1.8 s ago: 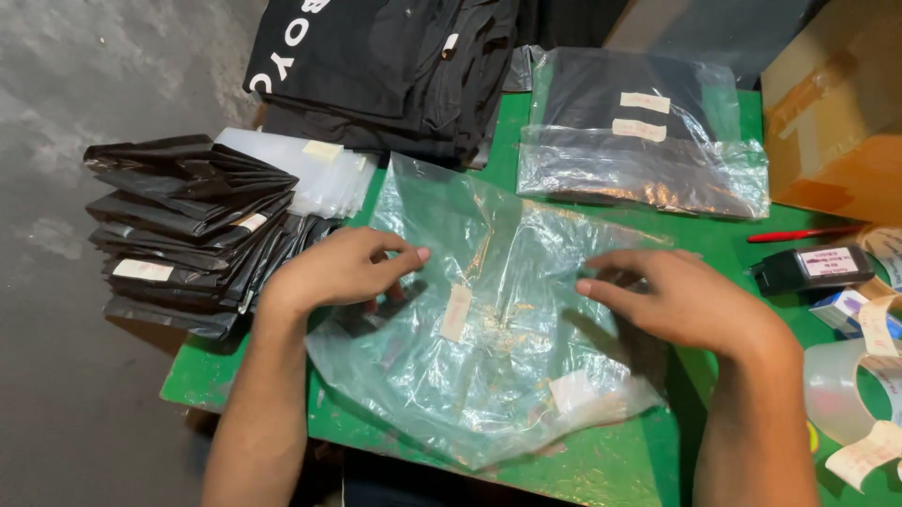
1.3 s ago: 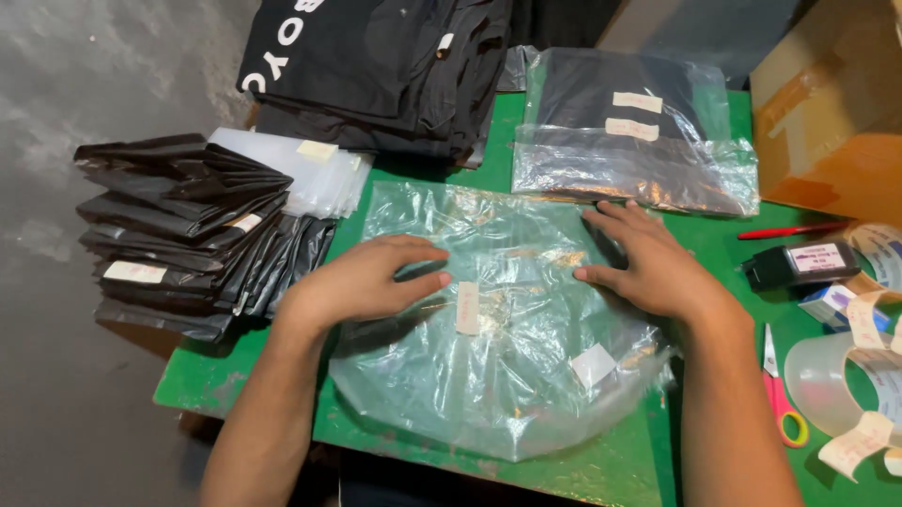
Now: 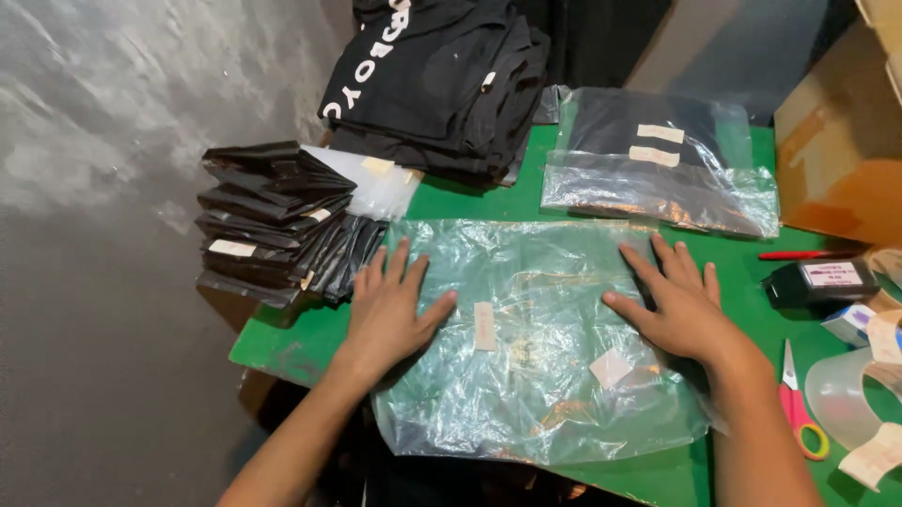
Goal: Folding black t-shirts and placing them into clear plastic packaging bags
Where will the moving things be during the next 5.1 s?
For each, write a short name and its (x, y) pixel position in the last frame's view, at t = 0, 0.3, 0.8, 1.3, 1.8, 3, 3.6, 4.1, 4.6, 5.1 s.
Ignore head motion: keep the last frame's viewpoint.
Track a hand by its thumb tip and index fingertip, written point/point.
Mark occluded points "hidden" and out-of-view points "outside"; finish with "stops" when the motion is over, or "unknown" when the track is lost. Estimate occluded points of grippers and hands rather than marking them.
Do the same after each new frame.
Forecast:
clear plastic packaging bag: (536, 341) (517, 334) (506, 333) (486, 322) stops
black t-shirt with white lettering: (423, 73) (423, 73) (423, 73) (423, 73) (421, 74) (438, 148) (466, 154) (451, 185) (440, 194) (463, 200)
left hand: (454, 296)/(427, 254) (505, 281)/(488, 229) (523, 250)/(523, 218) (421, 158)/(449, 153) (405, 150)/(447, 149) (409, 153)/(442, 160) (427, 174)/(455, 180) (440, 181)/(472, 202) (465, 188)/(503, 210) (491, 224)/(516, 238)
right hand: (609, 299)/(622, 249) (580, 297)/(591, 245) (605, 249)/(603, 218) (470, 110)/(472, 113) (445, 90)/(466, 110) (518, 129)/(513, 146) (536, 132)/(545, 121) (507, 237)/(488, 218) (447, 250)/(476, 182) (521, 239)/(515, 188)

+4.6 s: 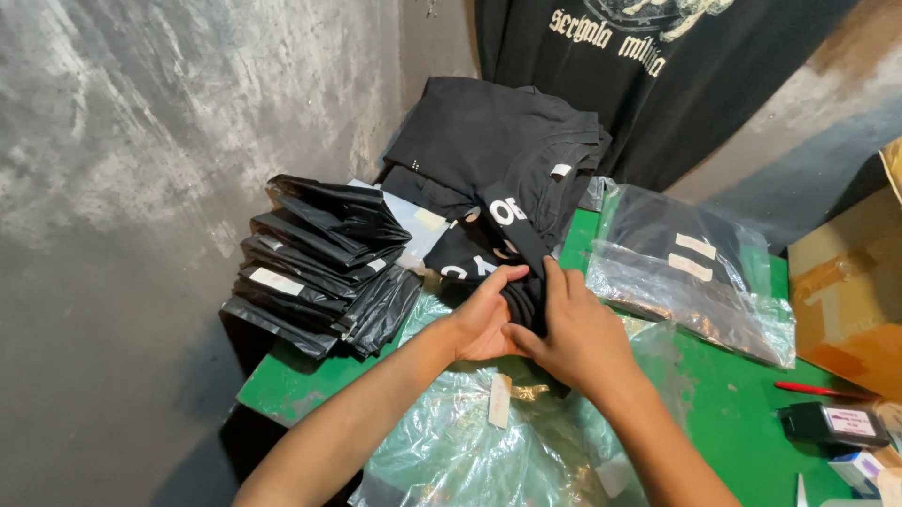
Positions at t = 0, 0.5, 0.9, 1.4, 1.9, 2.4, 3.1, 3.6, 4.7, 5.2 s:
clear plastic packaging bag: (519, 415) (519, 415) (519, 415) (524, 429) (610, 353) (632, 304) (613, 314) (633, 308) (661, 347) (682, 376)
black t-shirt with white lettering: (500, 268) (525, 281) (692, 337) (710, 357) (820, 365) (813, 363) (786, 372) (700, 466) (702, 471) (669, 404)
left hand: (527, 268)/(559, 297) (560, 318)/(577, 334) (565, 373)/(580, 340) (529, 319)/(526, 301) (678, 289)/(700, 283) (728, 282)/(752, 282) (624, 404)/(624, 392) (593, 375)/(610, 358) (690, 424)/(711, 405) (749, 467)/(777, 451)
right hand: (508, 332)/(545, 269) (580, 334)/(578, 281) (706, 356)/(694, 348) (738, 362)/(736, 340) (820, 372)/(810, 360) (841, 377)/(827, 362) (814, 390)/(802, 357) outside/(708, 491) outside/(702, 443) (707, 474)/(709, 418)

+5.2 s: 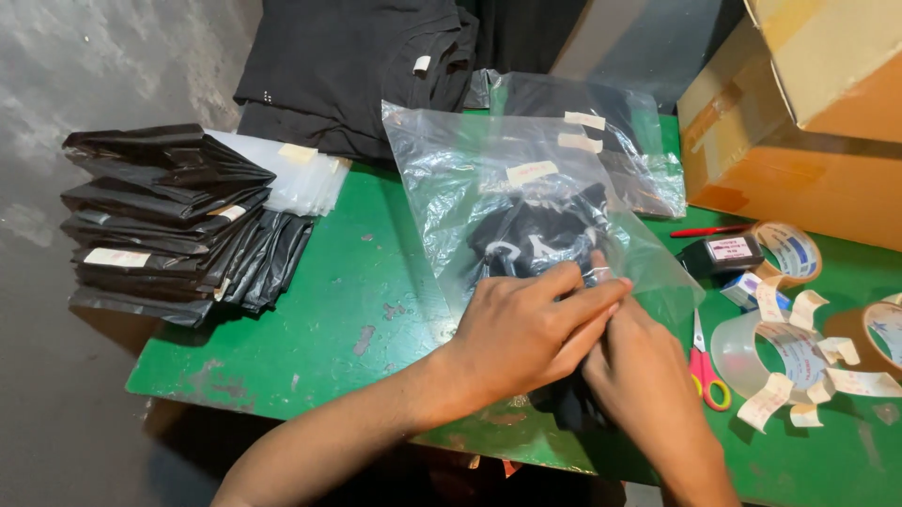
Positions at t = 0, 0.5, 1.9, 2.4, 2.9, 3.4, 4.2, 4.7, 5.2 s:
clear plastic packaging bag: (536, 239) (543, 242) (521, 263) (517, 333) (503, 351) (490, 345) (494, 312) (503, 290) (501, 288)
black t-shirt with white lettering: (550, 275) (518, 214) (512, 226) (524, 293) (511, 299) (501, 286) stops
left hand: (606, 308)/(626, 286) (617, 309)/(633, 286) (500, 367)/(516, 304) (457, 465)/(480, 390) (434, 488)/(461, 397) (336, 442)/(388, 385) (361, 413)/(391, 393) (383, 303)/(405, 320) (384, 300)/(381, 318)
right hand: (594, 329)/(593, 278) (545, 195)/(553, 188) (520, 316)/(524, 253) (497, 404)/(514, 342) (491, 392)/(496, 337) (510, 502)/(495, 434) (615, 450)/(587, 418) (623, 351)/(606, 366) (612, 328)/(612, 358)

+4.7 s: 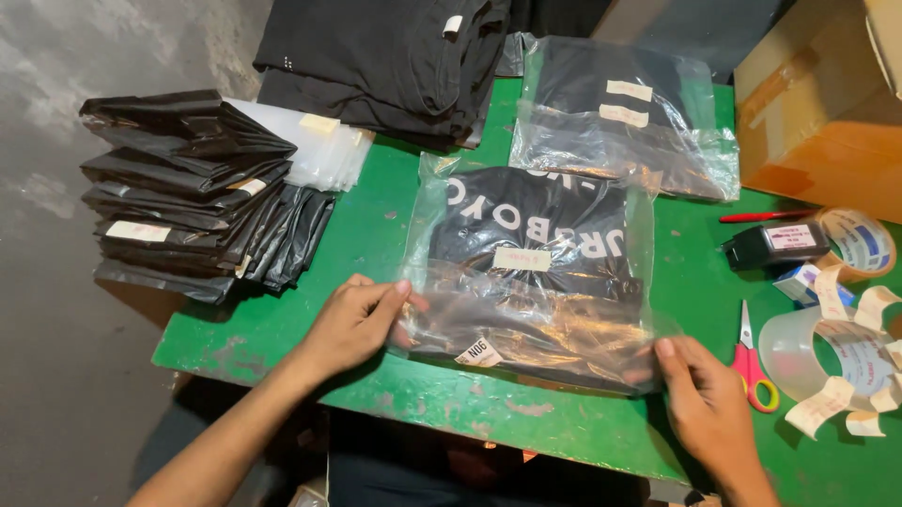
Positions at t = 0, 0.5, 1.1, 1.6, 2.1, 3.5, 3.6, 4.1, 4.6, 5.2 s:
clear plastic packaging bag: (533, 279) (531, 276) (529, 274) (526, 281) (527, 291) (531, 273) (535, 272) (534, 272) (520, 271) (508, 271)
left hand: (407, 290)/(428, 308) (407, 287)/(404, 304) (405, 296)/(400, 307) (390, 356)/(395, 363) (380, 369)/(393, 379) (426, 315)/(441, 295) (449, 316)/(441, 295) (536, 316)/(447, 271) (521, 313)/(440, 267) (511, 309)/(430, 272)
right hand: (661, 347)/(640, 362) (650, 322)/(648, 354) (649, 328)/(659, 365) (689, 410)/(656, 401) (678, 432)/(649, 428) (629, 345)/(617, 319) (636, 343)/(619, 317) (623, 350)/(623, 318) (761, 414)/(806, 387) (777, 425)/(797, 406)

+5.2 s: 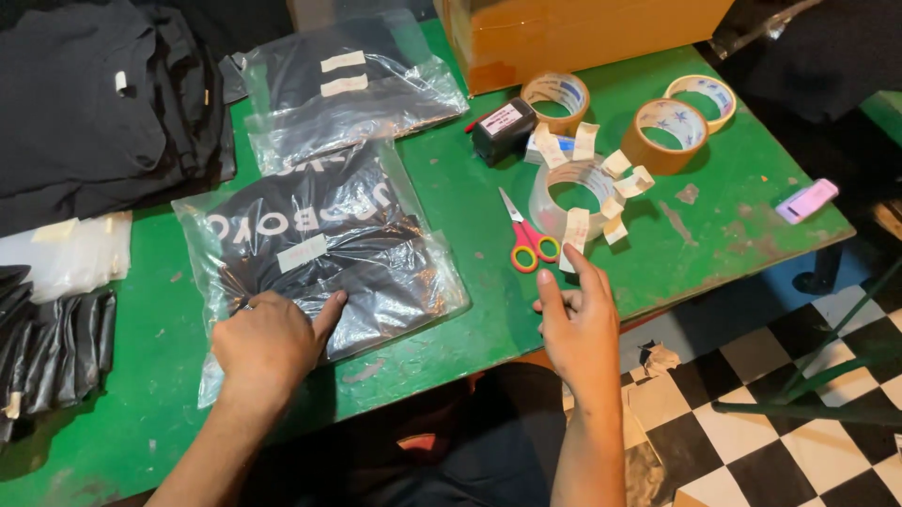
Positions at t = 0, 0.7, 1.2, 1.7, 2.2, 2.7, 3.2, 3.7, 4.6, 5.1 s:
clear plastic packaging bag: (321, 268) (323, 265) (323, 258) (305, 260) (313, 257) (305, 260) (321, 264) (317, 222) (319, 268) (314, 253)
black t-shirt with white lettering: (321, 261) (321, 261) (321, 261) (321, 261) (321, 261) (321, 261) (339, 269) (333, 236) (336, 273) (333, 262)
cream tape label with red print: (574, 238) (446, 223) (308, 271) (319, 276) stops
left hand: (338, 298)/(254, 306) (344, 296)/(259, 304) (356, 300)/(263, 293) (337, 321)/(298, 272) (349, 326)/(292, 279) (258, 305)/(225, 273) (205, 211)/(221, 222) (193, 243)/(220, 250) (188, 227)/(209, 231) (187, 223)/(209, 226)
right hand: (548, 274)/(568, 250) (471, 294)/(469, 263) (335, 272)/(323, 254) (346, 276)/(335, 256) (339, 265)/(345, 237) (374, 204)/(383, 190) (379, 161)/(370, 165) (403, 176)/(399, 185) (379, 170)/(368, 177) (381, 176)/(369, 181)

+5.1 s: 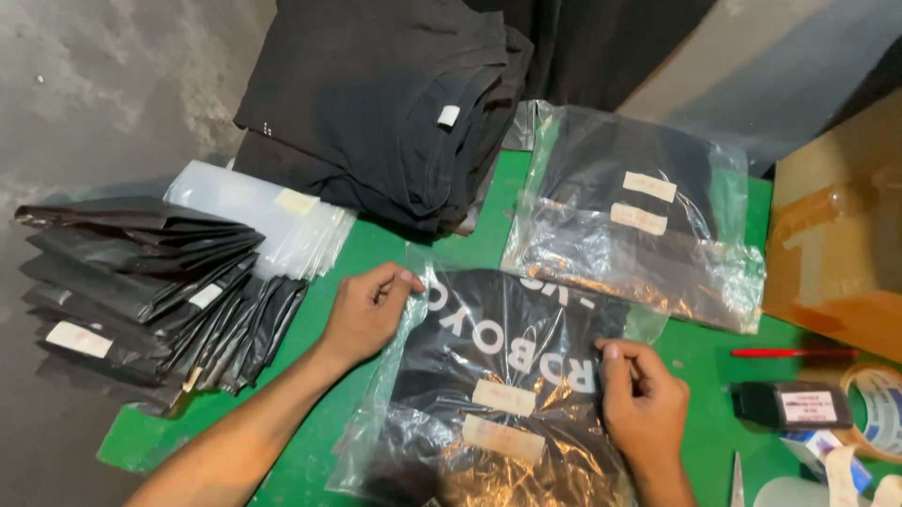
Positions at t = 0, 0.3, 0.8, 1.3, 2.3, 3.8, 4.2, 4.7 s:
clear plastic packaging bag: (507, 401) (501, 409) (501, 406) (536, 343) (504, 439) (500, 427) (507, 424) (508, 418)
black t-shirt with white lettering: (507, 399) (501, 405) (504, 401) (533, 351) (513, 421) (503, 409) (508, 406) (506, 402)
left hand: (406, 276)/(422, 289) (436, 303)/(443, 296) (449, 275)/(427, 299) (448, 273)/(425, 298) (457, 294)/(458, 299) (477, 397)/(491, 342) (478, 394)/(491, 342) (472, 387)/(487, 338)
right hand: (613, 351)/(598, 350) (598, 338)/(589, 339) (610, 327)/(599, 329) (636, 361)/(622, 367) (615, 344)/(606, 332) (484, 406)/(501, 347) stops

